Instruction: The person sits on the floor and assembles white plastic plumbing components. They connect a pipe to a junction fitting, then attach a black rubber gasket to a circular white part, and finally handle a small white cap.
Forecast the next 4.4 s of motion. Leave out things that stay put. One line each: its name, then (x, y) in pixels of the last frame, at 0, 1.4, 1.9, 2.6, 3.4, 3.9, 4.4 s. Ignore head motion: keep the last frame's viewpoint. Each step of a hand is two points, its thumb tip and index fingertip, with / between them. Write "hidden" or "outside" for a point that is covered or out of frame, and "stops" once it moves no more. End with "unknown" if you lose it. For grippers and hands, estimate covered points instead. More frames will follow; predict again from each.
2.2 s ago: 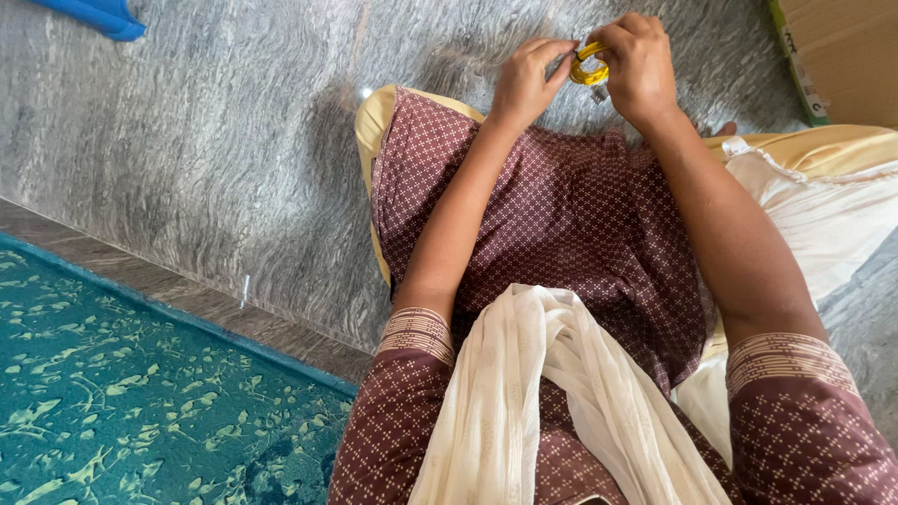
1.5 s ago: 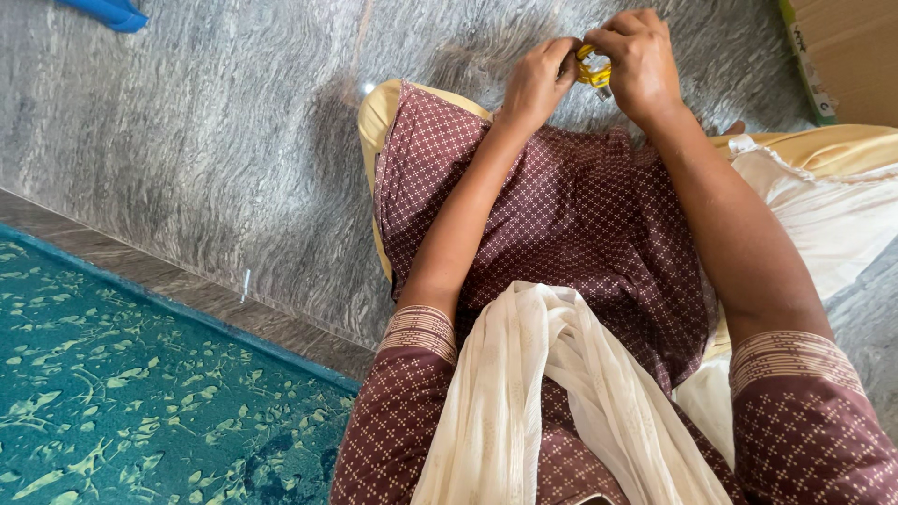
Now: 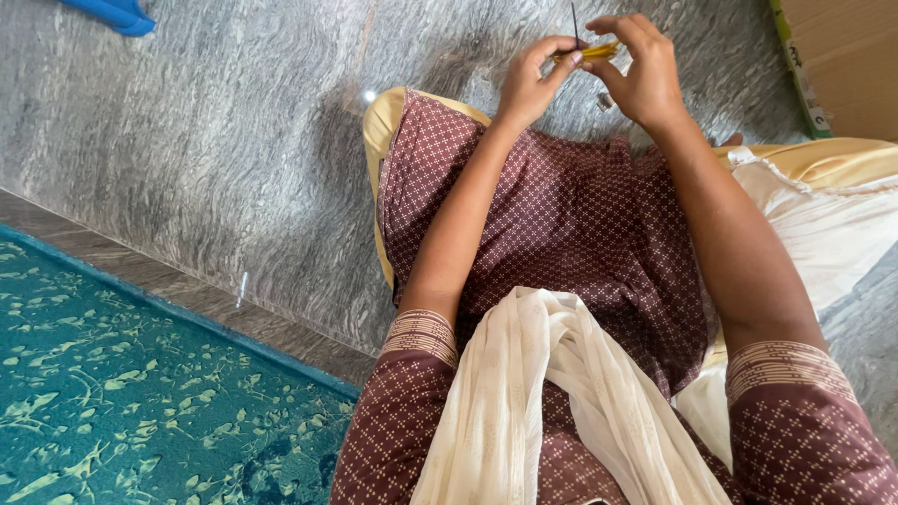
yellow wire coil with black tie: (595, 53) (583, 47) (589, 38) (590, 52) (588, 61) (568, 30) (574, 45)
left hand: (578, 60)/(581, 53) (560, 40)/(572, 43) (580, 60)/(581, 46) (583, 62)/(582, 61) (591, 75)/(582, 78) (572, 58)/(565, 39) (591, 72)/(567, 58)
right hand: (590, 65)/(595, 33) (593, 51)/(598, 47) (603, 53)/(609, 45) (596, 60)/(603, 57) (603, 67)/(603, 67) (606, 52)/(609, 32) (593, 50)/(597, 46)

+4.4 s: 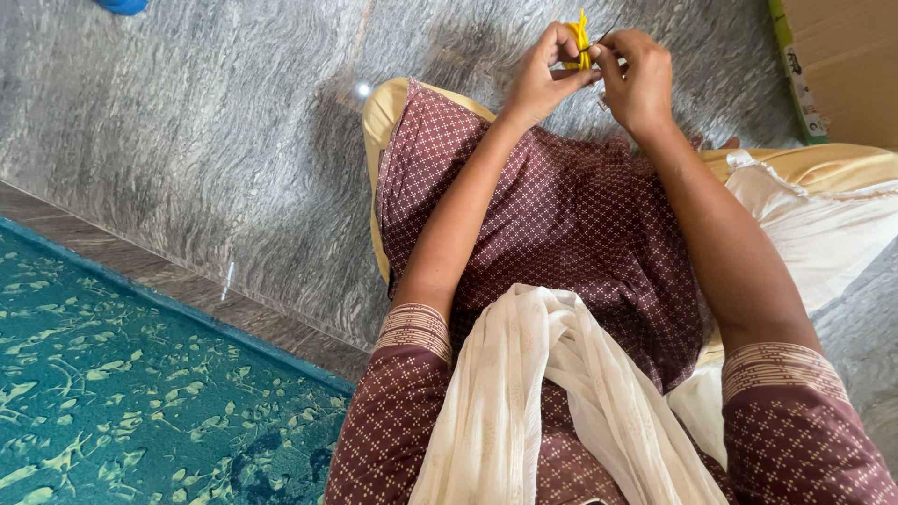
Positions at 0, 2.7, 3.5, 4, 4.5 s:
small dark metal fitting: (603, 101) (608, 52) hidden hidden hidden
left hand: (595, 72)/(572, 56) (587, 54)/(585, 42) (601, 24)/outside (613, 4)/outside (581, 63)/(591, 63)

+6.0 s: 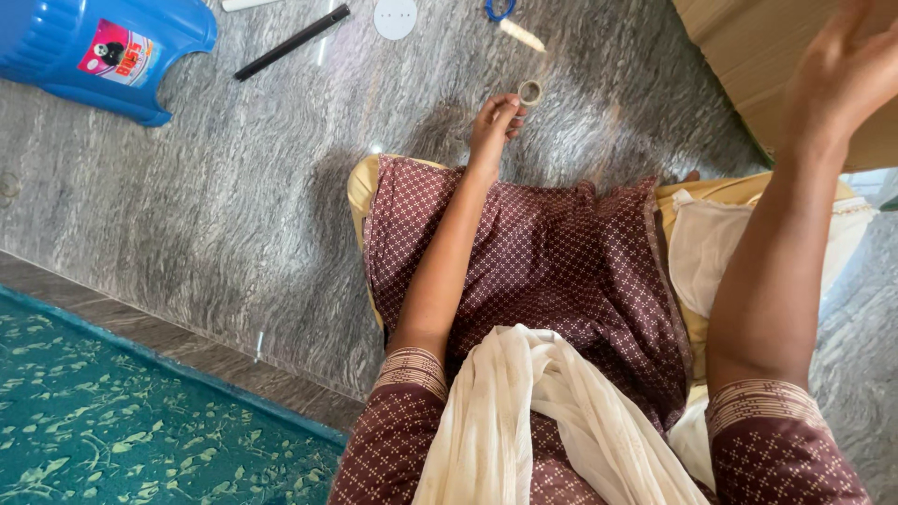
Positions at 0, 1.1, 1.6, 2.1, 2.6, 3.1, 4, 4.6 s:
white bent plastic pipe: hidden hidden outside (483, 120) (512, 83) (520, 94) (636, 49) (664, 51)
white curved pipe with black ties: hidden hidden outside (590, 65) (544, 75) (544, 75) (544, 75) (559, 61)
white round plate with holes: hidden outside (565, 9) (569, 142) (546, 135) stops
white ring flange: hidden hidden outside (572, 90) (557, 71) (557, 71) (557, 71) (563, 64)
white round cap: hidden hidden outside (593, 98) (571, 83) stops
black plastic funnel: hidden hidden outside (332, 81) stops
black cable coil: outside outside outside (443, 87) stops
left hand: (515, 103)/(519, 102) outside (574, 7)/outside (576, 130)/(561, 89) (505, 115)/(498, 99) (533, 105)/(531, 91) (550, 112)/(541, 88) (561, 102)/(591, 75)

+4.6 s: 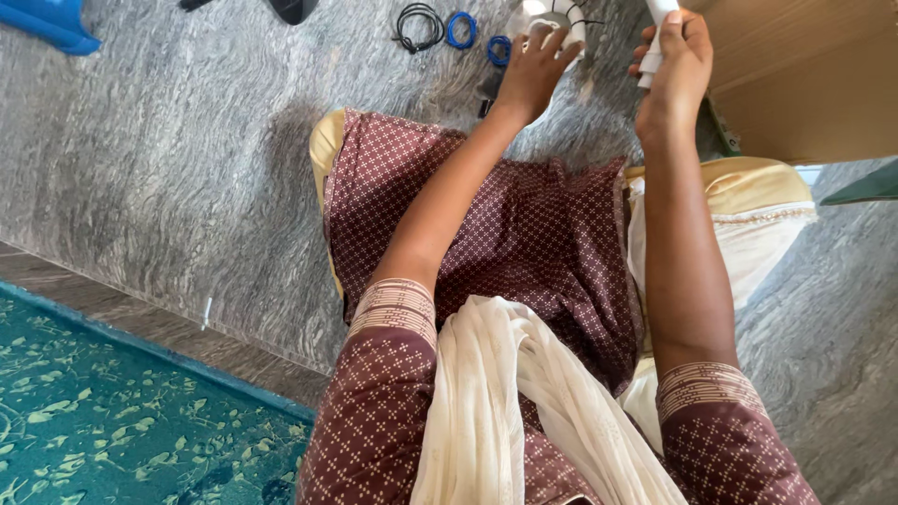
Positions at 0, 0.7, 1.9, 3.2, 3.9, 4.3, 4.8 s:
white bent plastic pipe: (658, 31) (625, 9) (555, 48) (555, 64) (560, 68) (561, 75) (558, 114)
white curved pipe with black ties: (572, 17) (470, 3) (468, 26) (462, 71) (472, 78) (471, 82) (475, 71)
white ring flange: (549, 28) (538, 74) stops
left hand: (539, 69)/(573, 45) outside (437, 27)/(438, 12) (489, 74)/(485, 55) (501, 82)/(507, 67) (519, 90)/(515, 68) (516, 109)/(523, 96)
right hand: (678, 15)/(662, 18) (641, 21)/(633, 23) (575, 63)/(580, 54) (572, 67)/(575, 56) (582, 66)/(583, 63) (583, 69)/(584, 69) (579, 94)/(579, 112)

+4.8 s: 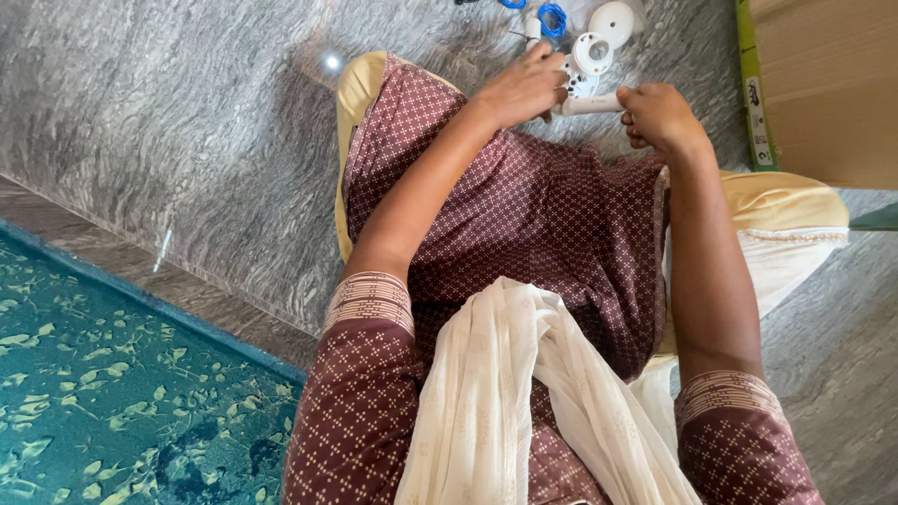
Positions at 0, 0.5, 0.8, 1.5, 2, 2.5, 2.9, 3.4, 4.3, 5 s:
white bent plastic pipe: (599, 104) (662, 48) (647, 46) (638, 46) (635, 35) (650, 26) (624, 55) (597, 77) (642, 44) (702, 60)
white curved pipe with black ties: (536, 42) (556, 54) (573, 72) (569, 77) (576, 56) (520, 61) (508, 58) (513, 66) (544, 74) (502, 31)
left hand: (551, 91)/(562, 79) (569, 57)/(574, 37) (583, 83)/(590, 61) (590, 92)/(584, 68) (579, 71)/(581, 56) (509, 5)/(523, 27) outside/(492, 29) outside/(506, 19) (563, 54)/(575, 31) (502, 40)/(486, 10)
right hand: (626, 87)/(621, 105) (665, 43)/(663, 33) (620, 54)/(652, 31) (600, 64)/(634, 39) (632, 45)/(661, 38) (654, 41)/(671, 24) (622, 70)/(636, 43) (593, 86)/(605, 68) (642, 55)/(651, 32) (683, 40)/(702, 36)

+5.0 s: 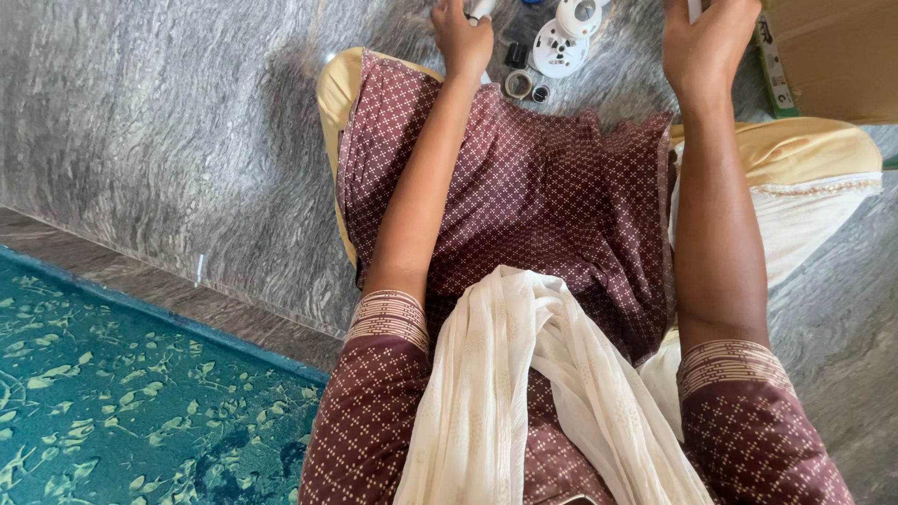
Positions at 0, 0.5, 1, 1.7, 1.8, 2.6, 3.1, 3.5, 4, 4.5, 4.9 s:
white bent plastic pipe: (695, 8) (678, 17) (668, 15) (595, 21) (592, 22) (599, 21) (605, 19) (611, 12) (608, 12) (616, 23) (604, 39)
white curved pipe with black ties: (480, 10) (464, 52) stops
white round plate with holes: (558, 50) (558, 50) (560, 65) (532, 16) (534, 17) (538, 15) (541, 11) (542, 8) (542, 11) (545, 10) (559, 29)
left hand: (485, 18)/outside (557, 58)/(571, 31) (560, 60)/(551, 38) (524, 2)/outside (533, 4)/(525, 5) (547, 10)/(537, 10) (553, 17)/(544, 12) (554, 18)/(542, 10) (542, 19)/outside (579, 37)/(570, 10) (589, 45)/(580, 14)
right hand: outside (654, 11)/outside (647, 10)/outside (598, 46)/(605, 10) (596, 47)/(599, 13) (601, 43)/(610, 9) (602, 41)/(615, 6) (609, 32)/(623, 2) (610, 28)/(616, 2) (621, 17)/(617, 6) (615, 39)/(608, 36)

